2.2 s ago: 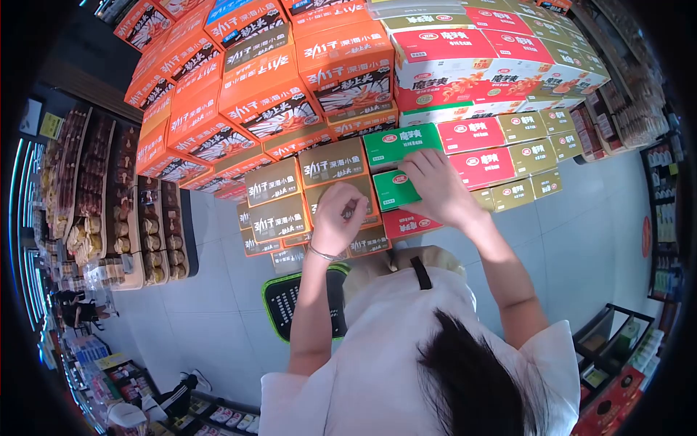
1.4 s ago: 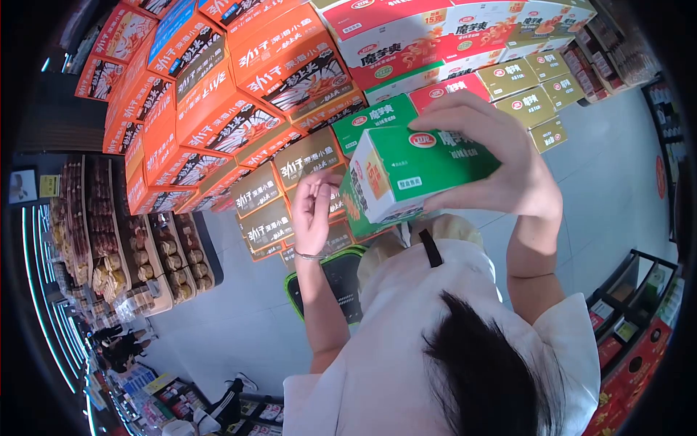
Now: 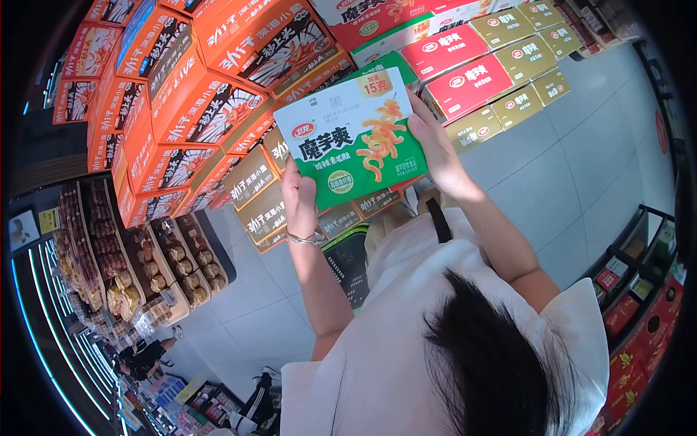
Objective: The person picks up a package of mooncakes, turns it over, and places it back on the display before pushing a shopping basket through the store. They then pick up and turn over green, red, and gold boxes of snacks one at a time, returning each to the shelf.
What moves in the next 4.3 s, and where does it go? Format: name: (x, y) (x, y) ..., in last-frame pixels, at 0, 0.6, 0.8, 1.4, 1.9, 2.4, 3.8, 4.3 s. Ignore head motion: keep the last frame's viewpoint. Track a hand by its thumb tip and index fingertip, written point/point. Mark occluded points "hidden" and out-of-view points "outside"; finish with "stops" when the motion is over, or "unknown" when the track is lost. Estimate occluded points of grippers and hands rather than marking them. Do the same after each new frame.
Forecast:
left hand: (307, 174)/(308, 145) (301, 178)/(304, 153) (304, 180)/(305, 154) (301, 181)/(302, 151) (302, 182)/(303, 150) (305, 183)/(299, 151) (282, 176)/(287, 146) (273, 174)/(289, 144)
right hand: (407, 117)/(396, 84) (406, 130)/(395, 94) (410, 129)/(395, 95) (405, 128)/(390, 95) (405, 129)/(394, 99) (404, 130)/(392, 99) (409, 132)/(396, 103) unknown

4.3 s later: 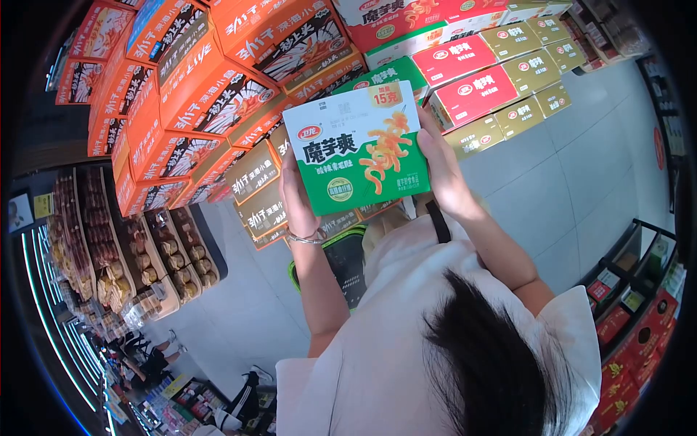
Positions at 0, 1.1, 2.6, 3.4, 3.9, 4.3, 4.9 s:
green and white snack box: (356, 149) (373, 158) (383, 168) (375, 157) (351, 166) (345, 175) (342, 173)
left hand: (281, 168)/(296, 140) (300, 169)/(307, 139) (330, 170)/(331, 163) (289, 190)/(319, 142) (290, 167)/(310, 142) (276, 170)/(298, 146) (275, 169)/(300, 144)

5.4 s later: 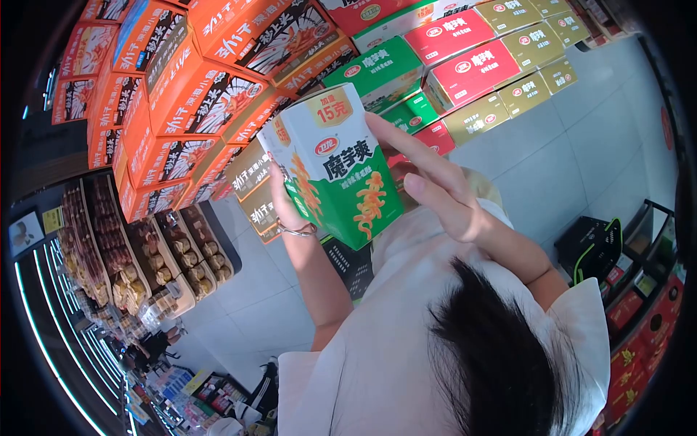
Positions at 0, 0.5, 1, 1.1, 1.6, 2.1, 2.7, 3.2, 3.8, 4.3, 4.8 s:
green and white snack box: (332, 166) (333, 167) (341, 159) (342, 160) (385, 167) (447, 172) (433, 142) (423, 121) (391, 101) (401, 97) (401, 97)
red and white snack box: (474, 71) (474, 71) (474, 71) (474, 71) (474, 71) (474, 71) (474, 71) (474, 71) (474, 71) (474, 73) (489, 98)
left hand: (265, 166)/(286, 140) (270, 166)/(289, 141) (267, 167)/(284, 140) (272, 166)/(292, 138) (362, 217)/(306, 166) (415, 218)/(386, 146) (395, 178)/(361, 116) (382, 162)/(360, 115) (377, 152)/(358, 115) (380, 147)/(359, 111) (389, 139)/(390, 98)
right hand: (402, 180)/(372, 121) (401, 199)/(372, 124) (405, 187)/(384, 116) (410, 184)/(389, 114) (438, 202)/(445, 86) (443, 198)/(435, 145) (424, 168)/(405, 128) (407, 133)/(390, 114) (412, 134)/(385, 103) (476, 109)/(461, 52) (493, 109)/(471, 70)

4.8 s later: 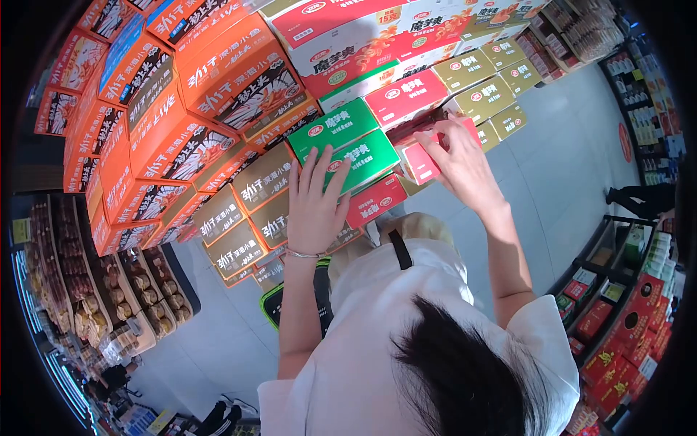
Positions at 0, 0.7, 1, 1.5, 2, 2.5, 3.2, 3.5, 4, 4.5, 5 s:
red and white snack box: (439, 153) (404, 233) (370, 220) (330, 194) (350, 200) (356, 200) (355, 208) (338, 218) (334, 225) (338, 241) (335, 229)
left hand: (347, 195)/(348, 159) (384, 284)/(362, 200) (354, 268)/(323, 214) (290, 233)/(290, 205) (367, 275)/(297, 188) (387, 276)/(332, 207) (306, 276)/(277, 198) (307, 256)/(266, 203) (289, 255)/(280, 223) (272, 234)/(290, 210) (267, 228)/(286, 201)
right hand: (441, 165)/(422, 132) (431, 246)/(432, 183) (425, 233)/(420, 169) (385, 205)/(388, 150) (398, 190)/(362, 185) (406, 188)/(368, 182) (413, 197)/(381, 183) (407, 221)/(386, 172) (412, 242)/(394, 177) (402, 271)/(388, 209) (399, 258)/(388, 193)

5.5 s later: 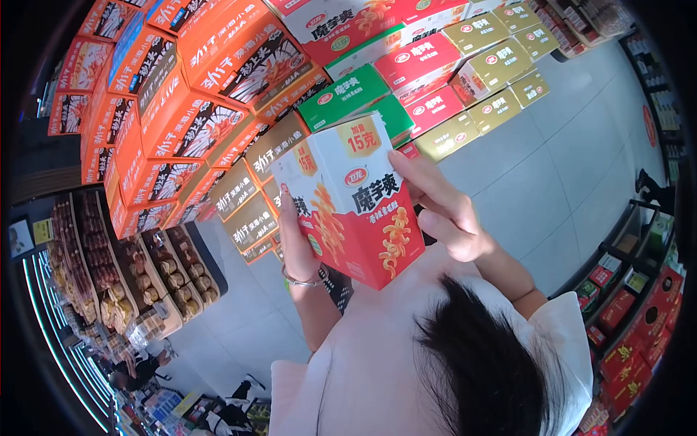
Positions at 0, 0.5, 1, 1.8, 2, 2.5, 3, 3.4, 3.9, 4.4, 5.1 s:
red and white snack box: (348, 199) (345, 201) (351, 178) (346, 182) (349, 186) (359, 185) (360, 188) (361, 188) (364, 176) (392, 185) (409, 194)
left hand: (281, 197)/(306, 176) (279, 198)/(303, 179) (290, 207)/(281, 173) (300, 221)/(268, 176) (304, 225)/(269, 176) (314, 233)/(279, 172) (311, 229)/(279, 171) (306, 224)/(280, 171) (359, 225)/(292, 163) (374, 221)/(334, 161) (396, 235)/(356, 164)
right hand: (412, 223)/(388, 158) (406, 219)/(382, 157) (412, 182)/(402, 127) (410, 173)/(390, 136) (414, 159)/(390, 137) (432, 146)/(398, 135) (439, 152)/(402, 137) (429, 157)/(404, 133) (423, 174)/(422, 118) (457, 147)/(449, 104) (429, 207)/(410, 137)

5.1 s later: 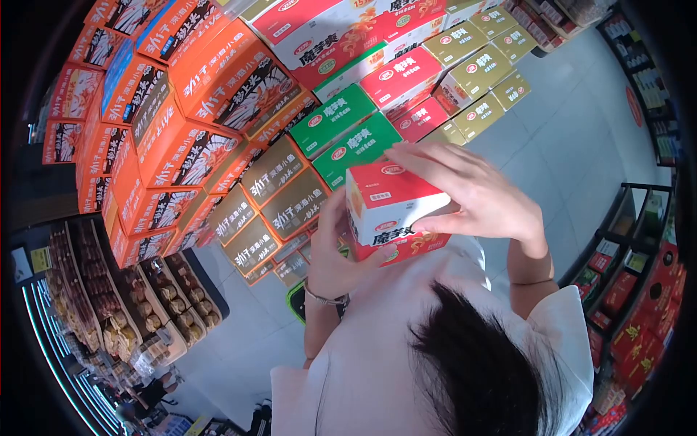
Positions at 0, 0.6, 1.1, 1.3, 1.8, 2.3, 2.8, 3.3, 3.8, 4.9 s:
red and white snack box: (403, 207) (469, 154) (450, 131) (448, 127) (428, 108) stops
left hand: (394, 247)/(351, 183) (359, 187)/(347, 151) (348, 182)/(338, 149) (348, 183)/(338, 149) (346, 183)/(338, 148) (345, 184)/(338, 147) (346, 183)/(336, 149) (346, 185)/(338, 155) (348, 195)/(337, 167) (343, 189)/(333, 161)
right hand: (422, 218)/(400, 155) (480, 169)/(453, 134) (454, 138)/(425, 119) (457, 132)/(427, 116) (434, 113)/(403, 94) (429, 122)/(397, 98) (421, 131)/(394, 97) (421, 131)/(397, 102) (436, 156)/(413, 136) (392, 207)/(375, 185)

